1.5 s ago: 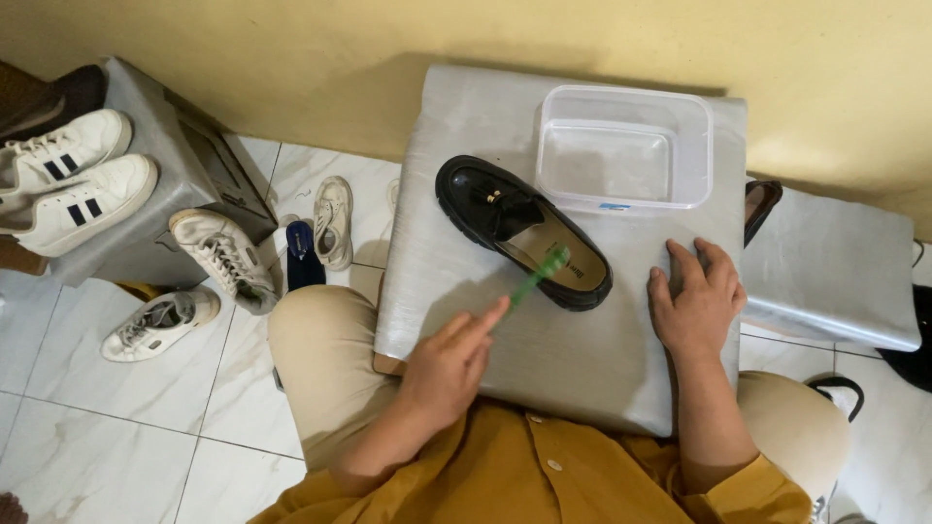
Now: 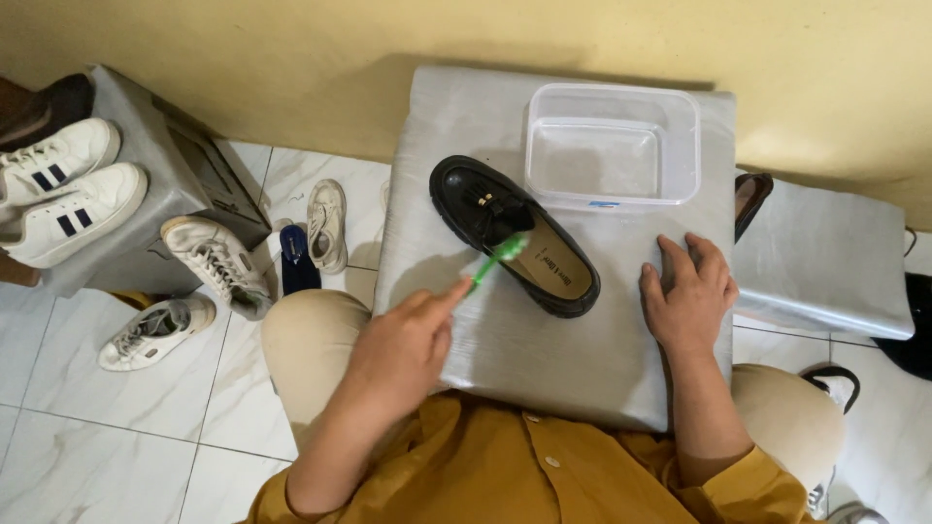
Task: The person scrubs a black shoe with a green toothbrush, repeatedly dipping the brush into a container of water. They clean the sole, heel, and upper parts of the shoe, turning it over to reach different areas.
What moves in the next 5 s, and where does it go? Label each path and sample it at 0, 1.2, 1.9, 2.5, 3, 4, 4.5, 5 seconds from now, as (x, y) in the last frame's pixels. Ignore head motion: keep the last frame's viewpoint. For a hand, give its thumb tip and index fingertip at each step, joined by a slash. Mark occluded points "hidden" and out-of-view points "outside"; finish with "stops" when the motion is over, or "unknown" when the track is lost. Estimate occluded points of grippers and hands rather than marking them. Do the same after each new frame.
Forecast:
green toothbrush: (488, 266) (521, 285) (436, 214) (443, 205) (428, 200) (464, 217) (454, 229) (444, 223)
left hand: (449, 342)/(476, 296) (477, 349)/(506, 310) (416, 269)/(427, 230) (416, 257)/(433, 221) (414, 245)/(426, 215) (441, 259)/(454, 229) (433, 268)/(445, 239) (421, 266)/(434, 239)

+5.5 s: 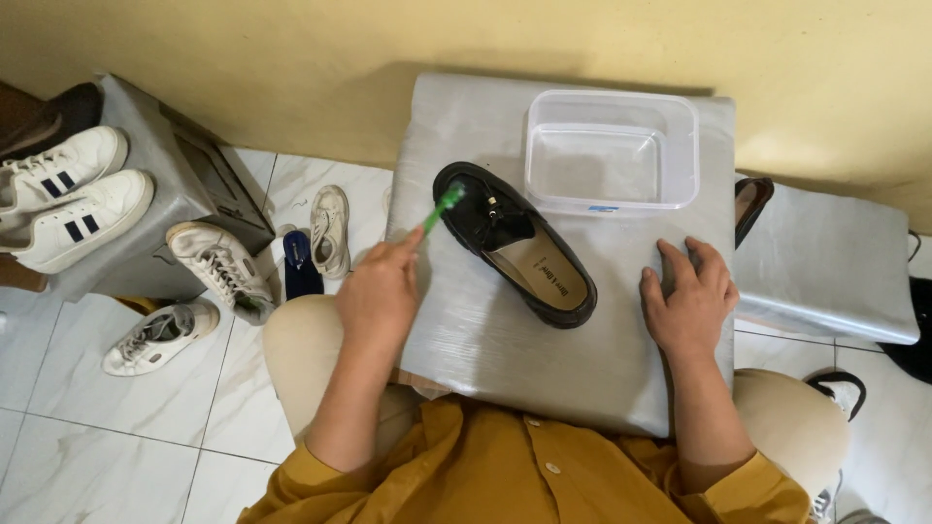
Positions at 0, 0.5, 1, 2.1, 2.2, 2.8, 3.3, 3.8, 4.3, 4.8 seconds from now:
green toothbrush: (437, 213) (461, 168) (581, 163) (568, 137) (581, 135) (510, 183) (452, 271) (451, 271) (428, 268) (463, 267)
left hand: (419, 260)/(429, 232) (431, 217)/(456, 183) (550, 175)/(561, 180) (530, 190)/(546, 154) (535, 193)/(553, 156) (473, 239)/(488, 200) (430, 312)/(438, 276) (426, 317)/(435, 286) (410, 318)/(413, 287) (421, 308)/(435, 279)
right hand: (648, 273)/(663, 247) (652, 275)/(667, 248) (630, 275)/(643, 247) (633, 272)/(648, 243) (632, 271)/(647, 240) (629, 284)/(641, 256) stops

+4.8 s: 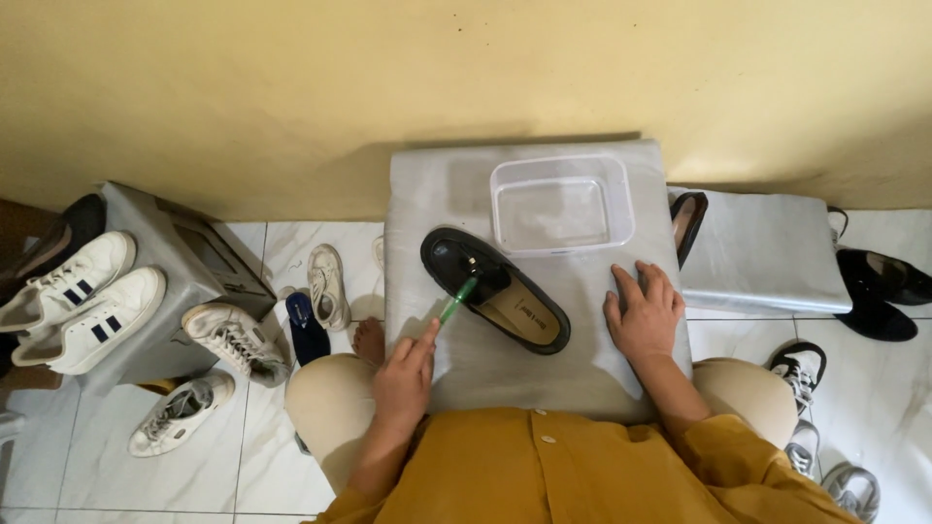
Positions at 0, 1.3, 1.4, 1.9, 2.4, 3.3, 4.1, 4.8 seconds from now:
green toothbrush: (453, 304) (404, 251) (417, 253) (405, 260) (412, 246) (396, 268) (448, 314) (418, 300)
left hand: (420, 349)/(428, 320) (389, 283)/(396, 262) (395, 285)/(402, 262) (391, 298)/(396, 273) (391, 279)/(402, 259) (374, 305)/(385, 281) (459, 365)/(441, 331) (437, 347)/(416, 311)

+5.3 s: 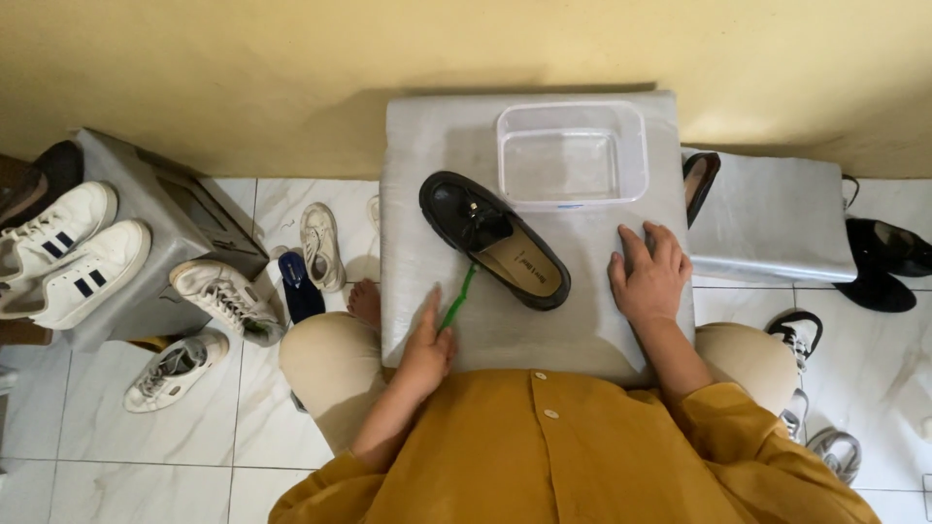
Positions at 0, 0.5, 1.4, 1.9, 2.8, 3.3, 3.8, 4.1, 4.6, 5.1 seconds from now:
green toothbrush: (457, 301) (387, 245) (445, 279) (443, 270) (405, 197) (401, 200) (407, 255) (448, 226) (418, 209) (460, 217)
left hand: (449, 332)/(439, 295) (389, 287)/(382, 253) (445, 351)/(431, 294) (441, 353)/(426, 286) (396, 241)/(395, 216) (382, 239)/(388, 211) (381, 284)/(393, 256) (426, 263)/(438, 233) (407, 234)/(415, 216) (436, 220)/(452, 207)

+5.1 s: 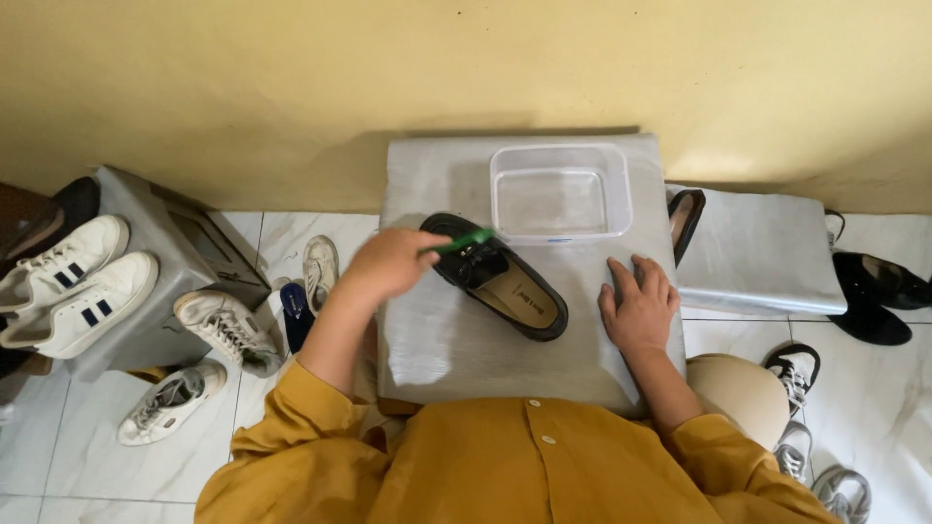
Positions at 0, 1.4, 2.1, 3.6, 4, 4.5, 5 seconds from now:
green toothbrush: (451, 246) (414, 261) (437, 252) (402, 262) (440, 268) (434, 264) (415, 264)
left hand: (429, 249)/(445, 237) (403, 302)/(409, 275) (415, 290)/(423, 264) (378, 301)/(386, 274) (417, 301)/(427, 275) (414, 302)/(421, 272) (394, 304)/(395, 272)

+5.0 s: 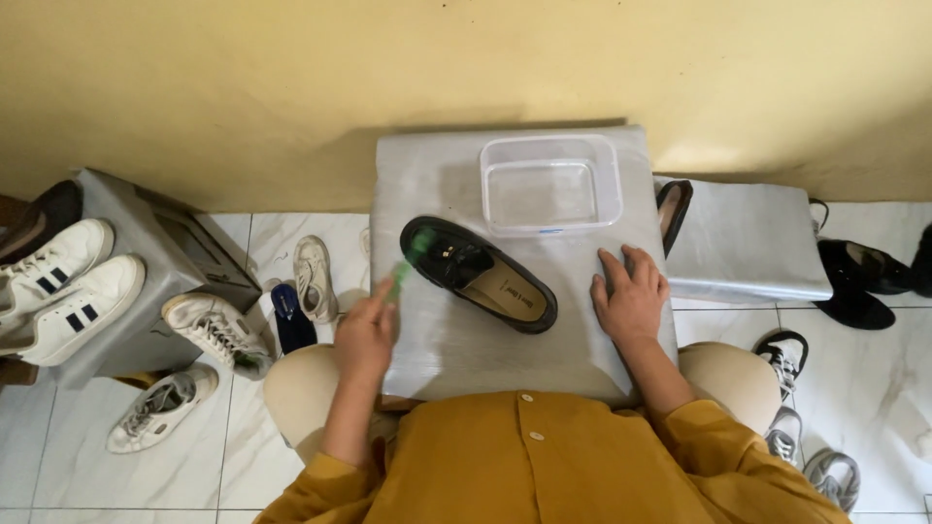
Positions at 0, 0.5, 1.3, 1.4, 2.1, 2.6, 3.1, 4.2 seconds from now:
green toothbrush: (406, 266) (393, 244) (595, 185) (592, 175) (585, 171) (617, 235) (568, 297) (552, 319)
left hand: (387, 307)/(386, 276) (397, 296)/(370, 246) (314, 310)/(246, 283) (297, 336)/(243, 316) (297, 353)/(287, 341) (372, 430)/(359, 377) (455, 330)/(433, 283) (455, 324)/(435, 305)
right hand: (597, 279)/(603, 255) (611, 283)/(605, 261) (627, 221)/(599, 189) (640, 208)/(602, 179) (607, 182)/(596, 177) (636, 266)/(629, 245) (598, 320)/(587, 303) (583, 338)/(570, 320)

